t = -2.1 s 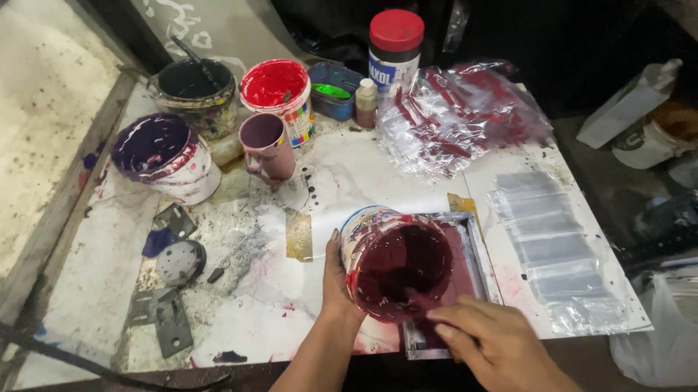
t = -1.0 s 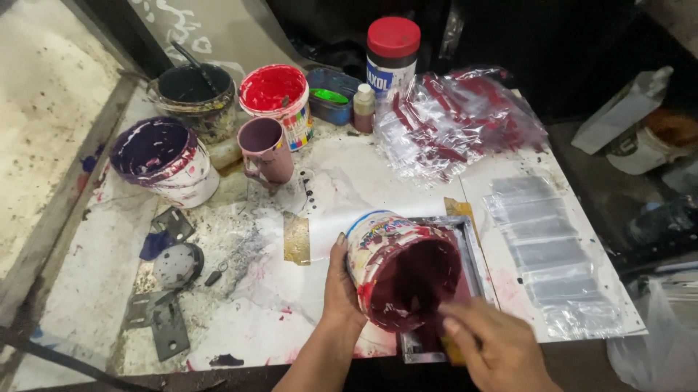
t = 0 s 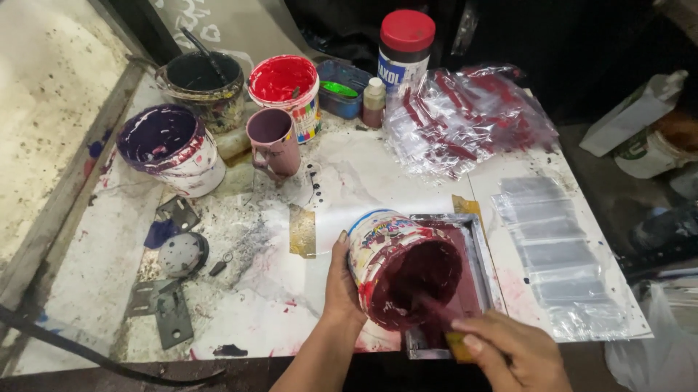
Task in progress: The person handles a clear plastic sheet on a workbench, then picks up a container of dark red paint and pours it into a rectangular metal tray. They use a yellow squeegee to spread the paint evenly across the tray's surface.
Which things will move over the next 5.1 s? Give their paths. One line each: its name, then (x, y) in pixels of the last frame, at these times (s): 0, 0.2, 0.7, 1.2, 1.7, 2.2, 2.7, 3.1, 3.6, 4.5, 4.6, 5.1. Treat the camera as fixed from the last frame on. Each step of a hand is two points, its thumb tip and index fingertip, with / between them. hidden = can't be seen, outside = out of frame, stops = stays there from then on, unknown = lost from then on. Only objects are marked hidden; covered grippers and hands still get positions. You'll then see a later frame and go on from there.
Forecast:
paint-coated stirring stick: (441, 313) (443, 313) (464, 298) (456, 301) (440, 311) (437, 311) (448, 282) (443, 284) (426, 313) (426, 313) (446, 296) (432, 312)
right hand: (468, 341)/(454, 324) (463, 337)/(452, 327) (478, 328)/(470, 314) (479, 332)/(464, 314) (469, 332)/(449, 318) (461, 332)/(444, 321) (458, 320)/(452, 300) (449, 323)/(443, 297) (443, 335)/(434, 320) (450, 337)/(435, 320) (468, 323)/(454, 304) (459, 330)/(440, 320)

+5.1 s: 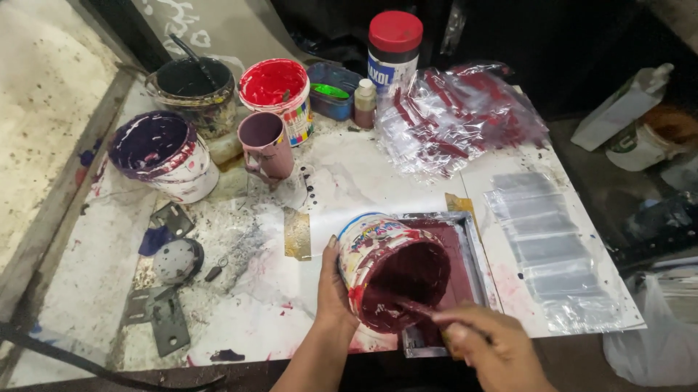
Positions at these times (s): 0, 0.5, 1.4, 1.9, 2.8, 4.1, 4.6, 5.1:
white tub of dark red paint: (394, 272) (392, 273) (390, 275) (383, 274) (385, 262) stops
paint-coated stirring stick: (426, 311) (428, 311) (422, 315) (437, 291) (468, 297) (442, 294) (444, 297) (468, 288)
left hand: (338, 237)/(363, 239) (335, 238)/(361, 237) (336, 241)/(361, 241) (328, 241)/(355, 243) (327, 236)/(352, 233) stops
right hand: (454, 328)/(434, 319) (444, 329)/(430, 315) (438, 335)/(426, 324) (449, 321)/(438, 305) (518, 335)/(503, 314) (466, 325)/(453, 303) (481, 311)/(460, 308) (517, 303)/(497, 297)

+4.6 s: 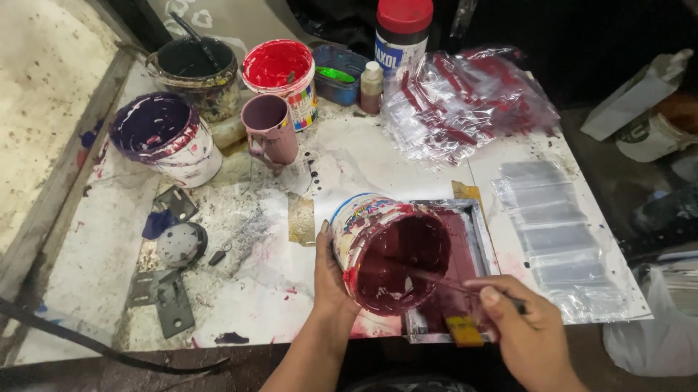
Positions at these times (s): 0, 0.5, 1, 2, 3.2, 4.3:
paint-coated stirring stick: (448, 282) (474, 273) (480, 270) (483, 269) (485, 268) (444, 289)
right hand: (486, 296)/(464, 293) (524, 287)/(504, 282) (531, 285)/(511, 276) (537, 281)/(517, 277) (541, 282)/(521, 274) (460, 297)/(445, 294)

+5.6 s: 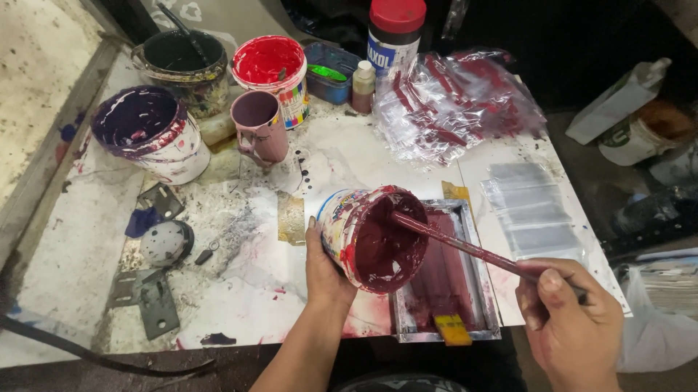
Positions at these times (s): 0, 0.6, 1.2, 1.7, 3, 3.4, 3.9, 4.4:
white tub of dark red paint: (373, 237) (372, 235) (363, 235) (362, 237) (353, 225) (359, 175) (356, 134) (341, 121)
paint-coated stirring stick: (482, 255) (515, 239) (498, 241) (483, 248) (410, 266) (366, 112) stops
left hand: (314, 217)/(340, 214) (312, 218)/(338, 213) (305, 220)/(328, 212) (303, 222)/(328, 214) (298, 214)/(327, 204) (299, 178)/(329, 174) (316, 146)/(323, 146) (305, 148)/(309, 142)
right hand: (549, 271)/(523, 268) (583, 259)/(563, 256) (546, 256)/(533, 253) (517, 254)/(503, 255) (498, 258)/(468, 230) (386, 237)/(392, 230) (387, 177)/(387, 163) (384, 169)/(378, 153)

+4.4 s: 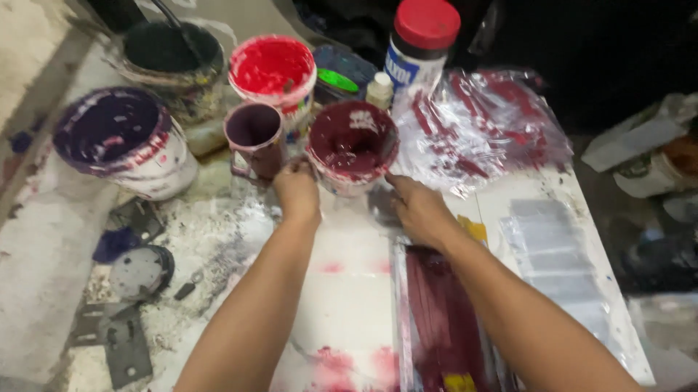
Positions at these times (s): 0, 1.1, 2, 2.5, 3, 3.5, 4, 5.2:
yellow squeegee: (458, 382) (446, 375) (445, 352) (459, 326) (437, 255) (437, 249) (444, 269) (439, 258)
left hand: (306, 166)/(311, 159) (440, 384)/(408, 312) outside/(408, 309) stops
right hand: (395, 201)/(389, 180) outside/(457, 391) (465, 370)/(459, 363) (467, 337)/(460, 337) (448, 268)/(445, 263) (449, 260)/(449, 256) (459, 275)/(453, 272) (445, 270)/(444, 268)

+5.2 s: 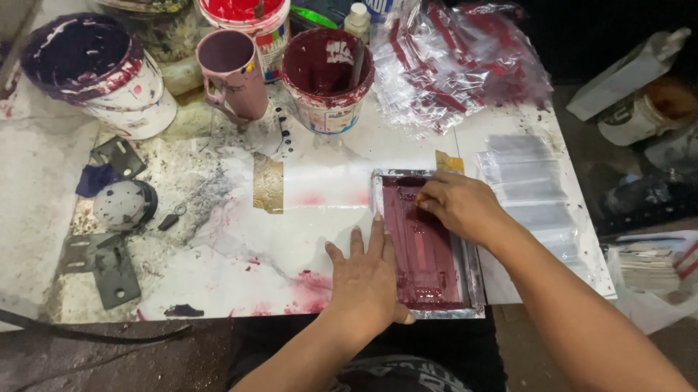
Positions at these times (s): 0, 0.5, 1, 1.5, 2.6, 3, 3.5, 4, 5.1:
yellow squeegee: (421, 199) (416, 195) (423, 267) (439, 243) (429, 202) (412, 188) (423, 298) (441, 188) (414, 185)
right hand: (423, 202)/(422, 201) (422, 196)/(418, 195) (428, 264)/(430, 264) (438, 255)/(438, 251) (427, 208)/(430, 201) (423, 191)/(422, 189) (433, 304)/(420, 297) (439, 192)/(439, 192) (419, 186)/(424, 187)

